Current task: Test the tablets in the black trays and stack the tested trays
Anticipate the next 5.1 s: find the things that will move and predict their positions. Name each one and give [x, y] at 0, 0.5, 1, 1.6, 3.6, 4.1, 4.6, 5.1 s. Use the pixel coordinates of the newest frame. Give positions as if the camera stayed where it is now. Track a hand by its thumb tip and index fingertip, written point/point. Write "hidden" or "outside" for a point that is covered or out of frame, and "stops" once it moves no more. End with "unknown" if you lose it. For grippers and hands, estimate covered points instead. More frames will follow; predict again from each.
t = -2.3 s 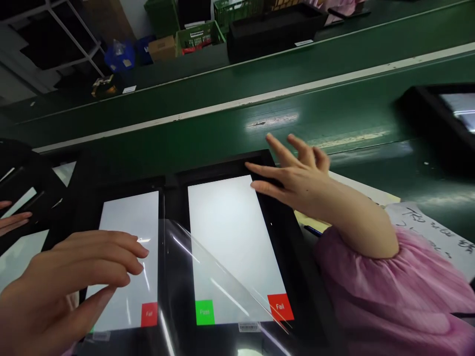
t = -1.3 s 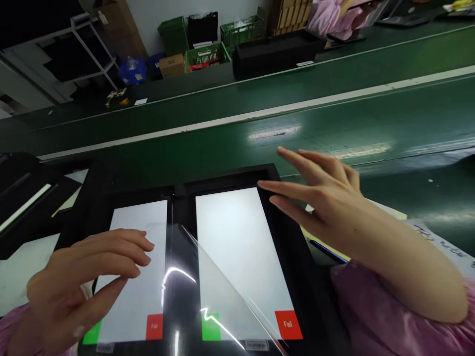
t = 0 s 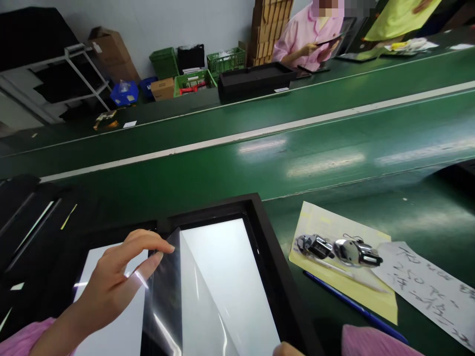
clear protective screen film: [186, 302] [207, 318] [220, 178] [214, 198] [200, 320] stops
clear protective screen film: [115, 302] [115, 302] [115, 302] [115, 302] outside [131, 313] [80, 311] [116, 204]

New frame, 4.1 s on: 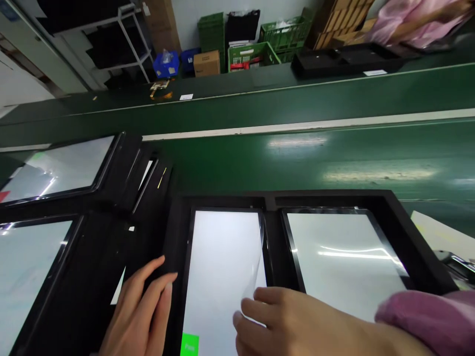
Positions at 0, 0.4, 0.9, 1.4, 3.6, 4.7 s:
clear protective screen film: [237, 282] [208, 270] [238, 175] [243, 186] [231, 305] [231, 305]
right hand: [248, 354]/[260, 355] [241, 253]/[232, 264] [270, 163]/[271, 160] [274, 184]/[274, 183] [371, 303]/[324, 254] unknown

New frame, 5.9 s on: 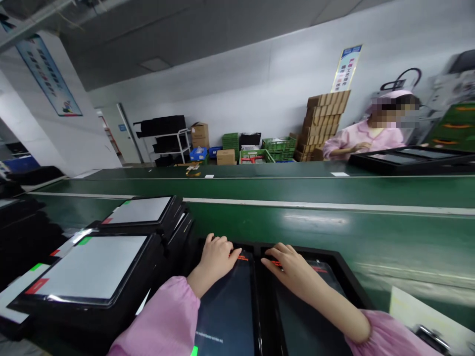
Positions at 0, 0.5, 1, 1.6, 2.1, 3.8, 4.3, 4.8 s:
black tray with two tablets: [267, 302] [267, 302] [267, 302] [267, 302] [267, 302] hidden [261, 220] [269, 225]
left hand: [239, 247]/[234, 252] outside/[179, 337] [172, 331]/[182, 300] [217, 261]/[218, 253] [214, 265]/[217, 257] unknown

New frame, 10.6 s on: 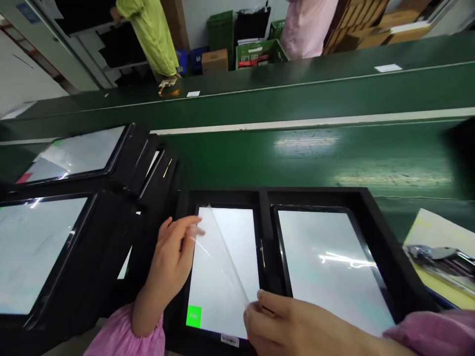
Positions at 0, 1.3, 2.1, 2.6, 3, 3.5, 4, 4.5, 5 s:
clear protective screen film: [223, 267] [232, 180] [225, 272] stops
left hand: [191, 231]/[200, 220] [145, 296]/[159, 273] [174, 354]/[173, 321] [194, 314]/[192, 278] [197, 327]/[205, 295] [251, 212]/[251, 208] [253, 209]/[250, 209] [253, 210]/[248, 208] [247, 204]/[247, 207]
right hand: [258, 354]/[268, 352] [262, 192]/[267, 192] unknown

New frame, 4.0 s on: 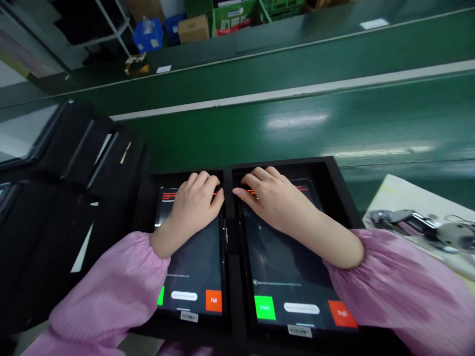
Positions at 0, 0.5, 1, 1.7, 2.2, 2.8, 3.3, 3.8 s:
left hand: [218, 189]/[217, 188] [218, 189]/[216, 188] [211, 184]/[213, 187] [106, 287]/[111, 258] [146, 313]/[156, 289] [146, 247]/[142, 222] [166, 207]/[173, 204] [172, 209]/[177, 199]
right hand: [233, 189]/[244, 189] [234, 195]/[238, 189] [236, 188]/[240, 190] [292, 253]/[268, 221] unknown

